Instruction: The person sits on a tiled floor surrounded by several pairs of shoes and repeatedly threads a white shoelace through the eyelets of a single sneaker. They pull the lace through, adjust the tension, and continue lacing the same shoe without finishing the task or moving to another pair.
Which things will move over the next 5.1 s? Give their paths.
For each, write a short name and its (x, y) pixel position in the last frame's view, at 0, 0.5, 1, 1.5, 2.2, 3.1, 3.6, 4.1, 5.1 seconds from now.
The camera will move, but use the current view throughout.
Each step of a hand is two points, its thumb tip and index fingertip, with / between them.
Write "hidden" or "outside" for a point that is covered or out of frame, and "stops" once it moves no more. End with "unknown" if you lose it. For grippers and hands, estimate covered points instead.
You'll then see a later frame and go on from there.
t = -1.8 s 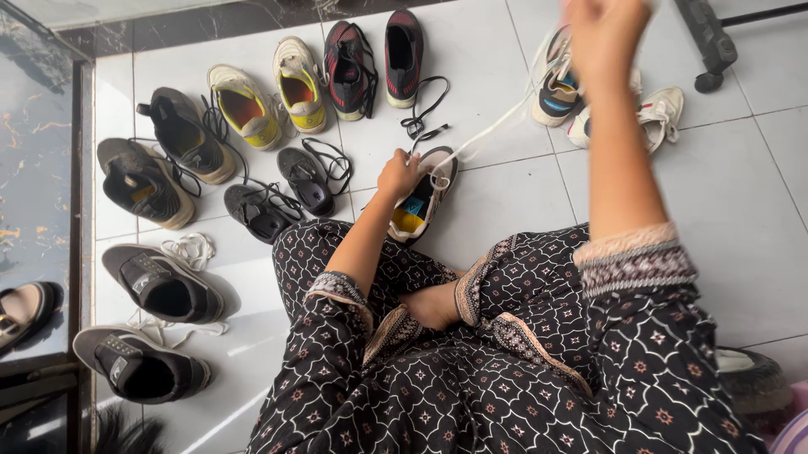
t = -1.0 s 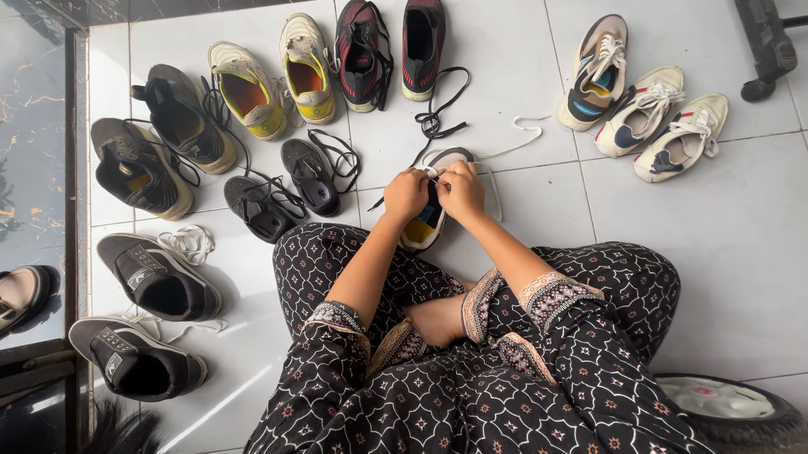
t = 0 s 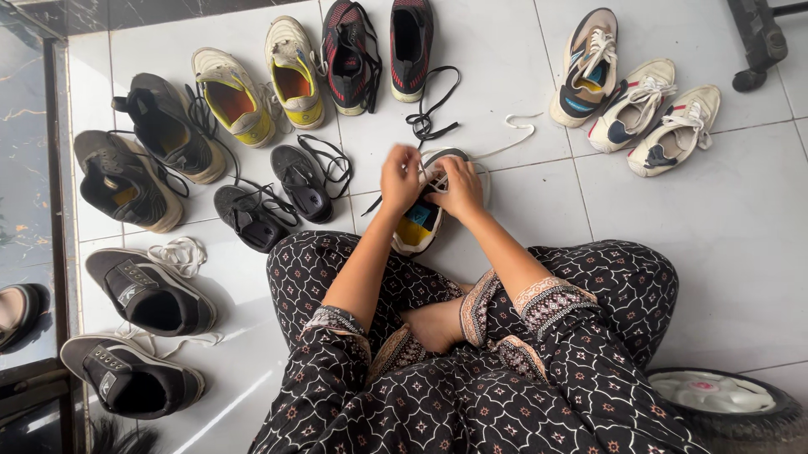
beige and black sneaker with yellow insole: (427, 208) (422, 208) (423, 202) (419, 201) (420, 210) (433, 199) (442, 200) stops
white shoelace: (461, 165) (429, 162) (416, 134) (415, 168) (403, 179) (424, 172) (449, 179) stops
left hand: (415, 155)/(415, 154) (405, 124)/(406, 113) (419, 165)/(423, 173) (373, 149)/(383, 158) (415, 156)/(423, 170) (264, 140)/(276, 130) (447, 189)/(447, 188) (450, 192)/(450, 191) (450, 193)/(453, 189)
right hand: (430, 197)/(438, 166) (421, 144)/(429, 150) (439, 77)/(433, 82) (438, 168)/(434, 162) (409, 178)/(414, 176) (484, 169)/(488, 174) (457, 201)/(459, 198) stops

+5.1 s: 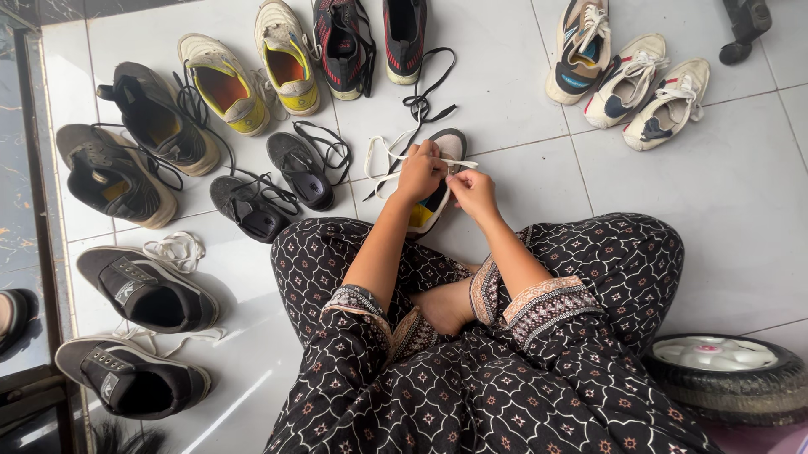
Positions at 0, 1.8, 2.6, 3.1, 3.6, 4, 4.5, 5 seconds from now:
white shoelace: (447, 164) (521, 168) (422, 168) (421, 168) (418, 166) (442, 163) (442, 163) (416, 171)
left hand: (443, 177)/(446, 173) (421, 178)/(417, 164) (412, 173)/(411, 171) (416, 181)/(415, 177) (409, 145)/(405, 149) (445, 191)/(446, 173) (433, 150)/(442, 146) (321, 134)/(289, 131)
right hand: (449, 180)/(452, 181) outside (427, 175)/(429, 177) (427, 174)/(430, 177) (419, 181)/(420, 166) (472, 135)/(465, 141) (458, 140)/(451, 137) (435, 121)/(435, 116)

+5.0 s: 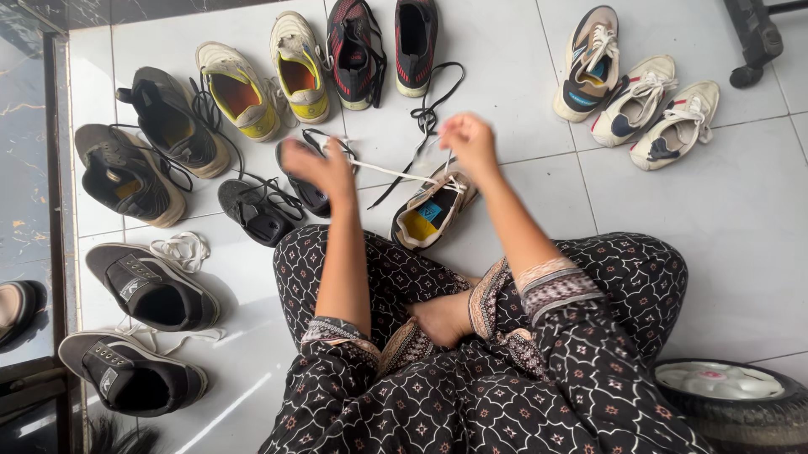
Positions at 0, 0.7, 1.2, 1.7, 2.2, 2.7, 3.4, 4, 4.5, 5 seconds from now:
beige and black sneaker with yellow insole: (436, 207) (436, 207) (436, 207) (440, 196) (456, 205) (458, 215) (450, 197) (449, 196) (454, 197) (450, 204)
white shoelace: (423, 178) (423, 173) (425, 173) (441, 183) (463, 212) (463, 223) (459, 212) (501, 201) (497, 189) (472, 204)
left hand: (331, 139)/(300, 136) (395, 131)/(409, 137) (452, 161)/(452, 157) (453, 209)/(453, 208) (440, 206)/(448, 200) (442, 214)/(453, 208) (437, 197)/(444, 189) (466, 215)/(474, 200) (485, 210)/(489, 207) (441, 192)/(446, 185)
right hand: (443, 129)/(444, 125) (483, 169)/(480, 166) (448, 156)/(445, 148) (480, 148)/(480, 145) (466, 192)/(461, 189) (467, 205)/(459, 202) (450, 186)/(451, 180) (656, 153)/(655, 151) (596, 128)/(605, 128) (474, 186)/(475, 184)

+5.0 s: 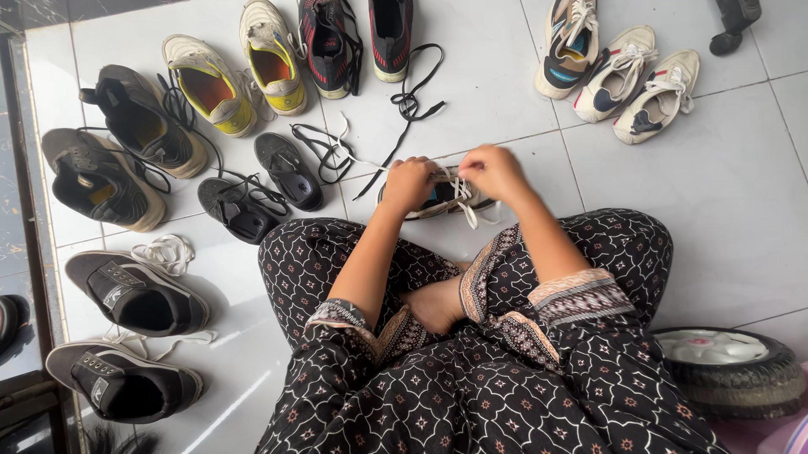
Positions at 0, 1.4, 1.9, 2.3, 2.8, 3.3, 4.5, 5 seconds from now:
beige and black sneaker with yellow insole: (439, 193) (441, 195) (441, 197) (444, 198) (443, 202) (445, 200) (440, 211) (435, 214)
white shoelace: (461, 192) (446, 186) (451, 192) (456, 179) (509, 181) (457, 180) (444, 200) (441, 202)
left hand: (429, 181)/(434, 173) (430, 175)/(438, 174) (430, 180)/(440, 177) (442, 190)/(435, 183) (446, 185)/(435, 179) (438, 176)/(423, 182) (448, 204)/(435, 197) (436, 188)/(432, 191)
right hand: (462, 173)/(463, 171) (441, 179)/(452, 172) (447, 173)/(449, 175) (503, 118)/(497, 122) (794, 172)/(764, 171) (489, 146)/(481, 136) (435, 184)/(438, 170) (435, 187)/(442, 188)

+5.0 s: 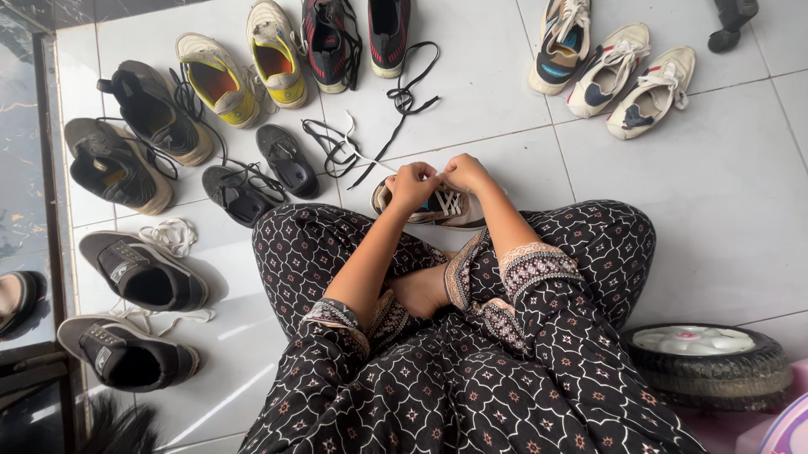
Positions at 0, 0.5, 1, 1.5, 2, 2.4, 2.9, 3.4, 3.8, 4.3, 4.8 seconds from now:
beige and black sneaker with yellow insole: (436, 202) (431, 199) (431, 199) (431, 199) (431, 199) (431, 199) (428, 195) (429, 200) (420, 187) (424, 177) (425, 180)
white shoelace: (444, 192) (430, 182) (425, 172) (437, 170) (443, 181) (445, 186) (438, 192) (437, 203) (427, 190) (430, 169) (451, 174)
left hand: (438, 177)/(435, 180) (343, 102)/(329, 99) (422, 168)/(418, 179) (377, 82)/(392, 93) (447, 132)/(450, 125) (432, 188)/(424, 183) (423, 210)/(425, 200) (422, 211)/(422, 203) (416, 199)/(417, 191) (419, 191)/(416, 181) (425, 195)/(423, 188)
right hand: (439, 177)/(447, 178) (436, 158)/(436, 161) (420, 168)/(425, 171) (454, 165)/(454, 166) (452, 122)/(448, 116) (445, 133)/(440, 132) (439, 179)/(434, 180) (435, 200)/(429, 198) (432, 193)/(424, 186) (420, 167)/(422, 165) (580, 64)/(586, 60)

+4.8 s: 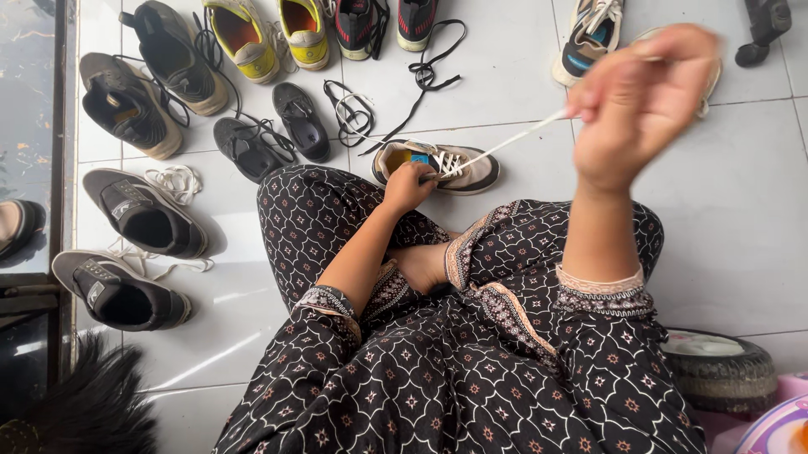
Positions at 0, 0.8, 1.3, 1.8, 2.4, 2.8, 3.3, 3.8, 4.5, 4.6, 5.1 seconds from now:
white shoelace: (480, 156) (434, 155) (432, 149) (431, 149) (447, 147) (443, 145) (434, 143) (436, 146) (444, 144) (445, 149) (468, 158)
left hand: (434, 183)/(433, 176) (423, 150)/(425, 148) (425, 153)/(426, 148) (424, 156)/(425, 143) (445, 156)/(440, 145) (440, 148)/(437, 149) (392, 118)/(389, 128) (413, 111)/(422, 120) (430, 124)/(436, 131) (432, 126)/(435, 133) (448, 197)/(445, 190)
right hand: (632, 56)/(637, 53) (438, 161)/(443, 163) (438, 153)/(445, 157) (437, 151)/(439, 147) (439, 14)/(433, 22) (462, 7)/outside (453, 116)/(452, 127) (447, 152)/(451, 158) (451, 140)/(444, 126) (459, 133)/(456, 123) (538, 76)/(532, 68)

